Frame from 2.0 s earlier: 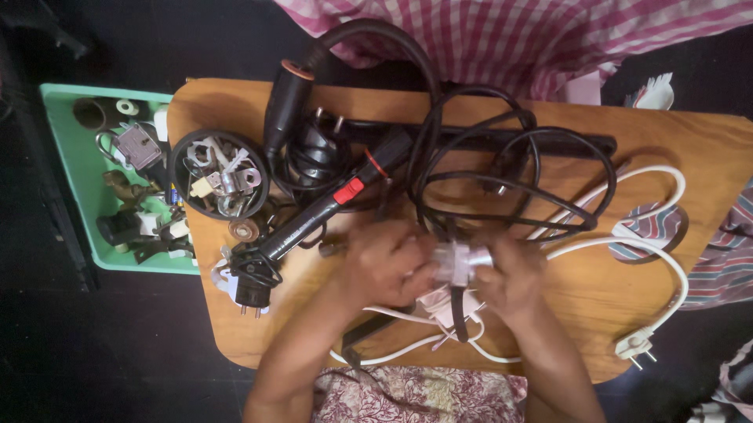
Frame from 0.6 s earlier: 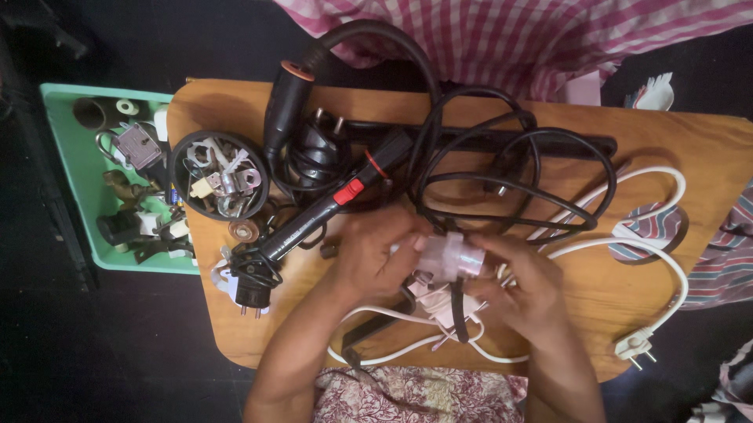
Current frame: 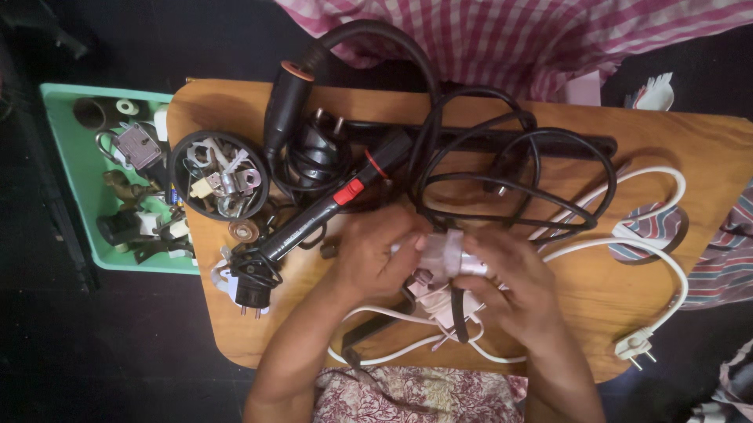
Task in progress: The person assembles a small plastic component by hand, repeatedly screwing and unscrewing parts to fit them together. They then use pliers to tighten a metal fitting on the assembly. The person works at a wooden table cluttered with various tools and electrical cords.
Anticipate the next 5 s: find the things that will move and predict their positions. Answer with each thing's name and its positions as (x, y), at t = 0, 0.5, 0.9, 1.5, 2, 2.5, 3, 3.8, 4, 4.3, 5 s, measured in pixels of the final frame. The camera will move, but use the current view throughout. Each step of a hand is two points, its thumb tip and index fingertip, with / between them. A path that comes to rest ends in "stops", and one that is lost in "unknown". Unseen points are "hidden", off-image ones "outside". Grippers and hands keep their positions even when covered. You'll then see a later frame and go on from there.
clear plastic component with white cap: (448, 255) (447, 258) (446, 256) (448, 258) (445, 261) (440, 260) (444, 293) (466, 303) (480, 299) (473, 284) (459, 271)
left hand: (420, 237)/(419, 236) (419, 240)/(419, 239) (418, 236)/(418, 237) (419, 236)/(421, 236) (419, 236)/(419, 236) (411, 257)/(416, 235) (420, 270)/(428, 255) (448, 301)/(463, 274) (457, 287)/(464, 276) (453, 282)/(457, 266) (447, 272)/(445, 247)
right hand: (455, 284)/(469, 244) (464, 286)/(479, 247) (472, 294)/(482, 240) (463, 279)/(476, 244) (455, 287)/(475, 244) (474, 267)/(478, 235) (444, 318)/(477, 267) (467, 324)/(500, 291) (490, 301)/(508, 287) (495, 285)/(502, 284) (492, 268)/(496, 276)

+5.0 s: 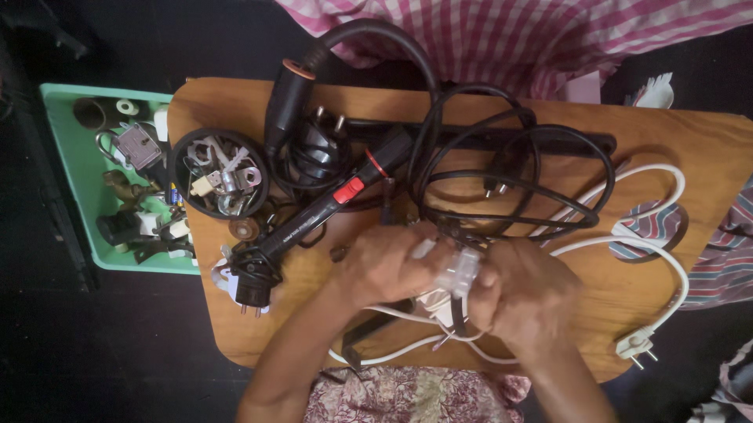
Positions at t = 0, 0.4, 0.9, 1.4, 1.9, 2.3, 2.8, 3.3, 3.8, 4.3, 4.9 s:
clear plastic component with white cap: (459, 270) (464, 276) (441, 269) (473, 258) (434, 239) (441, 226) (444, 226) (445, 224) (445, 223) (456, 231) (456, 231)
blue Y-shaped socket wrench: (384, 220) (384, 220) (384, 220) (384, 220) (384, 220) (384, 220) (384, 220) (384, 220) (384, 220) (384, 220) (391, 237)
metal tubular box spanner: hidden hidden hidden hidden hidden hidden hidden hidden hidden (56, 330) (538, 271)
left hand: (446, 272)/(444, 247) (443, 262)/(443, 256) (443, 305)/(427, 242) (459, 290)/(449, 246) (413, 231)/(431, 214) (415, 245)/(418, 217) (89, 235)/(96, 228) (150, 236)/(149, 239) (140, 233)/(146, 243) (89, 328)/(74, 320) (410, 285)/(380, 256)
right hand: (492, 267)/(496, 275) (507, 261)/(501, 281) (474, 299)/(481, 242) (498, 243)/(485, 229) (418, 258)/(440, 212) (457, 225)/(465, 207) (465, 215)/(463, 203) (466, 214)/(463, 201) (464, 213)/(463, 200) (460, 259)/(467, 242) (508, 270)/(525, 247)

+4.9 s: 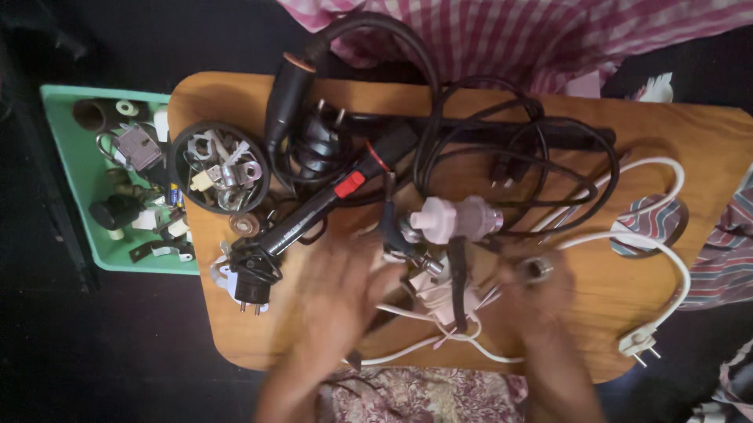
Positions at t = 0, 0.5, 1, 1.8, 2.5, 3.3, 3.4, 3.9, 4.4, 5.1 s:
blue Y-shaped socket wrench: (389, 231) (376, 259) (393, 319) (357, 258) (375, 263) (390, 291) (386, 272) (387, 265) (403, 287) (408, 275)
metal tubular box spanner: (535, 270) (549, 238) (505, 335) (523, 291) (486, 290) (463, 309) (458, 296) (490, 312) (490, 264) (466, 284)
left hand: (408, 285)/(378, 256) (374, 280)/(360, 254) (381, 330)/(388, 312) (363, 275)/(365, 258) (383, 278)/(384, 265) (400, 299)/(389, 277) (400, 290)/(392, 272) (406, 289)/(405, 272) (420, 292)/(407, 276) (430, 283)/(407, 266)
right hand: (506, 269)/(521, 247) (539, 253)/(540, 227) (470, 326)/(486, 304) (534, 290)/(524, 271) (508, 299)/(497, 280) (448, 325)/(445, 290) (453, 305)/(461, 272) (504, 307)/(503, 289) (511, 268)/(513, 245) (464, 274)/(475, 280)

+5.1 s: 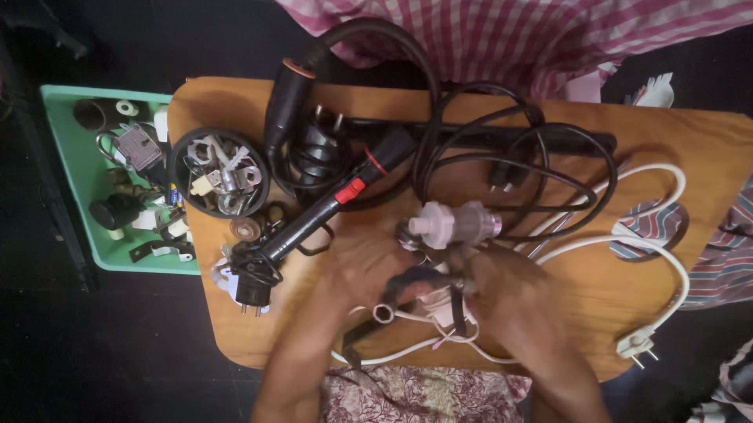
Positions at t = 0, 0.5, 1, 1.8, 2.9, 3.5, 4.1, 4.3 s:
blue Y-shaped socket wrench: (411, 278) (418, 297) (403, 281) (416, 308) (419, 311) (403, 314) (402, 293) (394, 265)
metal tubular box spanner: (468, 282) (482, 294) (476, 281) (482, 303) (472, 312) (476, 329) hidden hidden
left hand: (433, 282)/(409, 265) (434, 305)/(411, 286) (432, 291)/(404, 273) (443, 310)/(417, 284) (432, 306)/(413, 291) (422, 315)/(400, 294) (428, 283)/(405, 280) (418, 260)/(409, 268)
right hand: (467, 272)/(478, 279) (488, 289)/(487, 274) (479, 251)/(502, 264) (485, 280)/(496, 280) (464, 285)/(492, 285) (462, 340)/(462, 321) (477, 276)/(503, 279) (452, 255)/(486, 270)

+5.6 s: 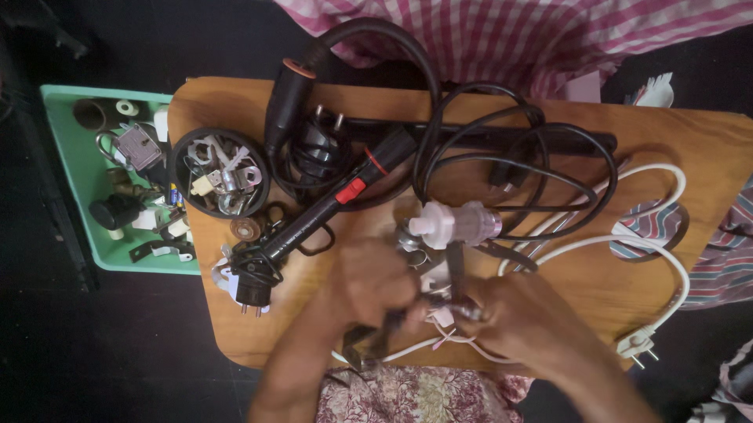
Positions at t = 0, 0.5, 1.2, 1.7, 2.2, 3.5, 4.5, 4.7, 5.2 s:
blue Y-shaped socket wrench: (400, 313) (376, 267) (374, 247) (393, 255) (390, 263) (379, 258) (391, 277) (399, 284) (376, 270)
metal tubular box spanner: (469, 310) (572, 322) (421, 279) (458, 263) (466, 264) (476, 251) (494, 280) (494, 273) (516, 276)
left hand: (426, 287)/(399, 289) (392, 264)/(390, 260) (385, 273)/(377, 215) (413, 278)/(428, 217) (410, 269)/(409, 231) (412, 254)/(413, 237) (438, 285)/(440, 268) (434, 279)/(437, 262) (418, 266)/(420, 252)
right hand: (470, 311)/(457, 281) (511, 289)/(495, 273) (411, 295)/(422, 254) (434, 275)/(443, 246) (442, 269)/(453, 241) (474, 237)/(489, 226) (497, 243)/(528, 261) (493, 254)/(505, 258) (516, 238)/(549, 257)

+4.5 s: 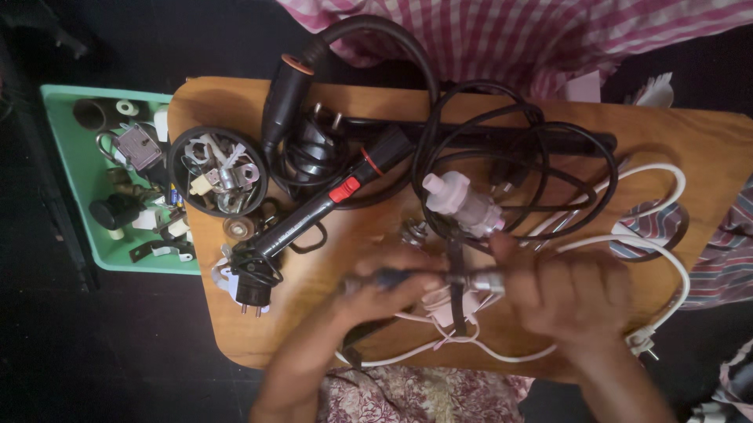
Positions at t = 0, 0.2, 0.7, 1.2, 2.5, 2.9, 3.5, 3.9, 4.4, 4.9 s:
blue Y-shaped socket wrench: (392, 278) (400, 286) (377, 272) (391, 251) (386, 251) (386, 246) (384, 258) (392, 267) stops
metal tubular box spanner: (495, 282) (495, 275) (517, 278) (484, 266) (481, 270) (485, 256) (473, 266) (480, 273) (468, 282) (470, 283)
left hand: (439, 287)/(441, 270) (435, 281)/(438, 263) (419, 267)/(422, 253) (416, 261)/(418, 237) (413, 267)/(415, 244) (414, 261)/(413, 240) (412, 272)/(415, 250) (416, 279)/(422, 257) (411, 280)/(418, 260) (412, 285)/(417, 263)
right hand: (498, 245)/(529, 263) (494, 255)/(506, 260) (517, 239)/(551, 259) (460, 267)/(487, 234) (478, 246)/(488, 245) (486, 241)/(495, 233) (479, 266)/(476, 239) (496, 279)/(488, 247) (481, 258)/(492, 248) (482, 287)/(475, 255)

